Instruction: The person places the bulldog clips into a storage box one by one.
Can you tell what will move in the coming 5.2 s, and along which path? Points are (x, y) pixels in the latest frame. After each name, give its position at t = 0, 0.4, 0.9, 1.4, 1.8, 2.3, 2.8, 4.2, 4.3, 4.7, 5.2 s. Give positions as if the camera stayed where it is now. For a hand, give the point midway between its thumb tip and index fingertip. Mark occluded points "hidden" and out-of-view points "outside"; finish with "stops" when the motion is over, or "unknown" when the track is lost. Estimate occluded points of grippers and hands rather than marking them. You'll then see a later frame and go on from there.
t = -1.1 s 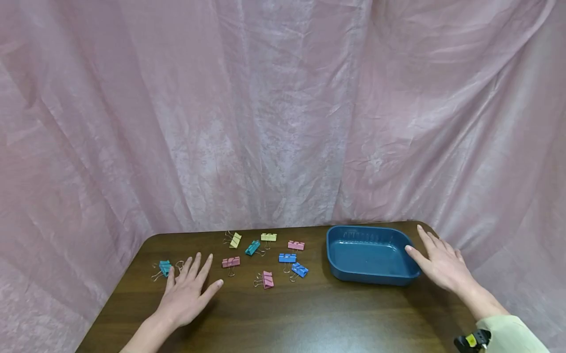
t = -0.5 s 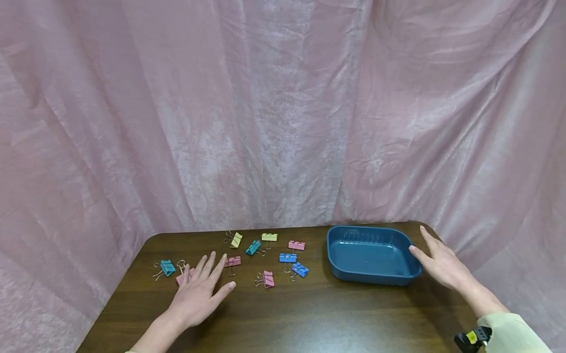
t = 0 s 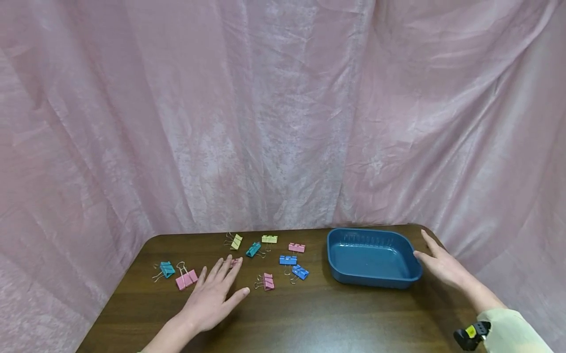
blue storage box: (374, 258) (374, 258) (374, 258) (374, 259) (375, 260) (377, 266) (378, 271) (371, 272) stops
left hand: (243, 273) (260, 278) (271, 290) (270, 291) (265, 288) (261, 283) (253, 277) stops
right hand: (415, 239) (411, 242) (410, 247) (408, 249) (408, 251) (410, 257) (412, 261) (405, 262) stops

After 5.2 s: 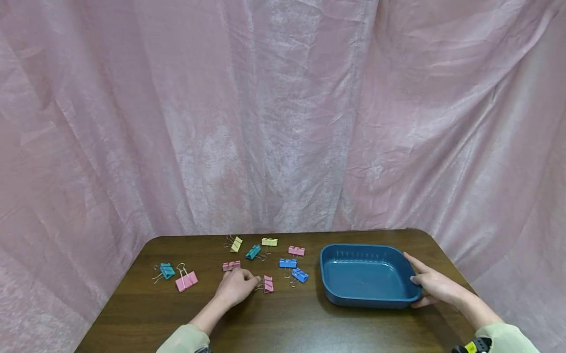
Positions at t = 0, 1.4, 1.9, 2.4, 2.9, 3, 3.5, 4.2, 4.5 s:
pink bulldog clip: (268, 284) (266, 283) (271, 272) (281, 267) (295, 262) (298, 263) (310, 262) (328, 265) (333, 266)
left hand: (254, 281) (253, 279) (258, 270) (266, 263) (281, 258) (283, 258) (295, 256) (313, 259) (319, 260)

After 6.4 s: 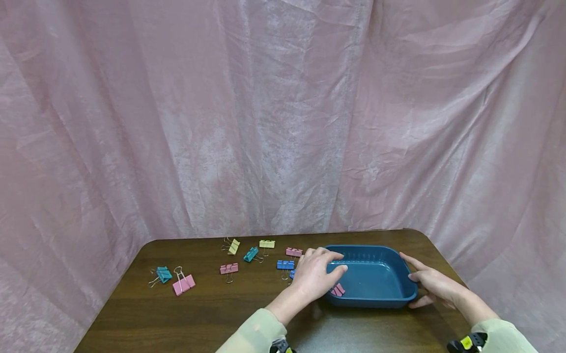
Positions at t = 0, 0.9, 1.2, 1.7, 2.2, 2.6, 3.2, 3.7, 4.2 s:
left hand: (342, 261) (335, 258) (332, 258) (321, 257) (304, 257) (289, 255) (270, 254) (255, 252) (242, 250)

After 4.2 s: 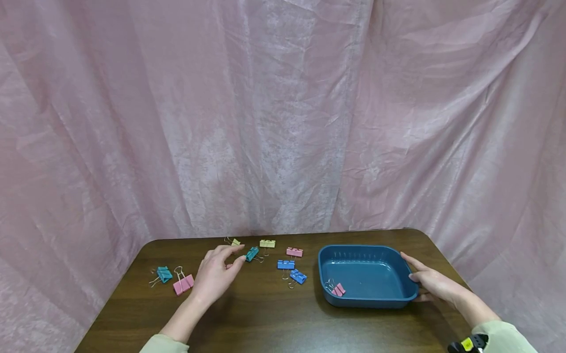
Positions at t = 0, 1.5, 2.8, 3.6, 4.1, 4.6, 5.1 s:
left hand: (243, 250) (220, 259) (222, 268) stops

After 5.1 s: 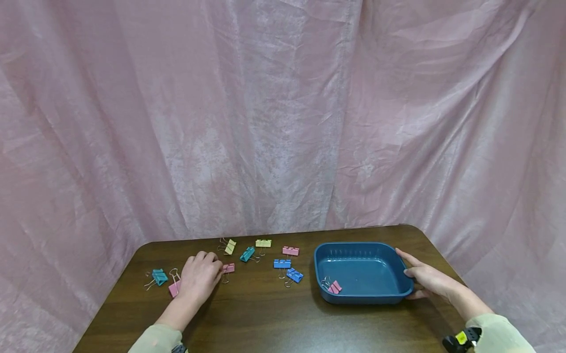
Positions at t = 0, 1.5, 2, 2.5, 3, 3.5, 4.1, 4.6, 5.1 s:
pink bulldog clip: (227, 269) (221, 271) (224, 265) (230, 261) (243, 257) (256, 257) (269, 257) (282, 257) (293, 257)
left hand: (219, 269) (212, 262) (215, 257) (221, 253) (233, 249) (246, 249) (260, 248) (272, 247) (284, 248)

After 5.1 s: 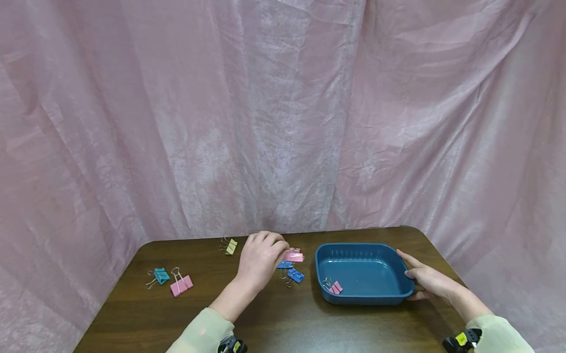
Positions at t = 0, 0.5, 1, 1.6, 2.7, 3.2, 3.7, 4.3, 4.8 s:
pink bulldog clip: (294, 257) (308, 258) (320, 262) (330, 267) (345, 273) (349, 275) (348, 283) (355, 291) (355, 291)
left hand: (286, 248) (300, 249) (311, 252) (322, 255) (337, 262) (341, 263) (346, 264) (343, 258) (343, 255)

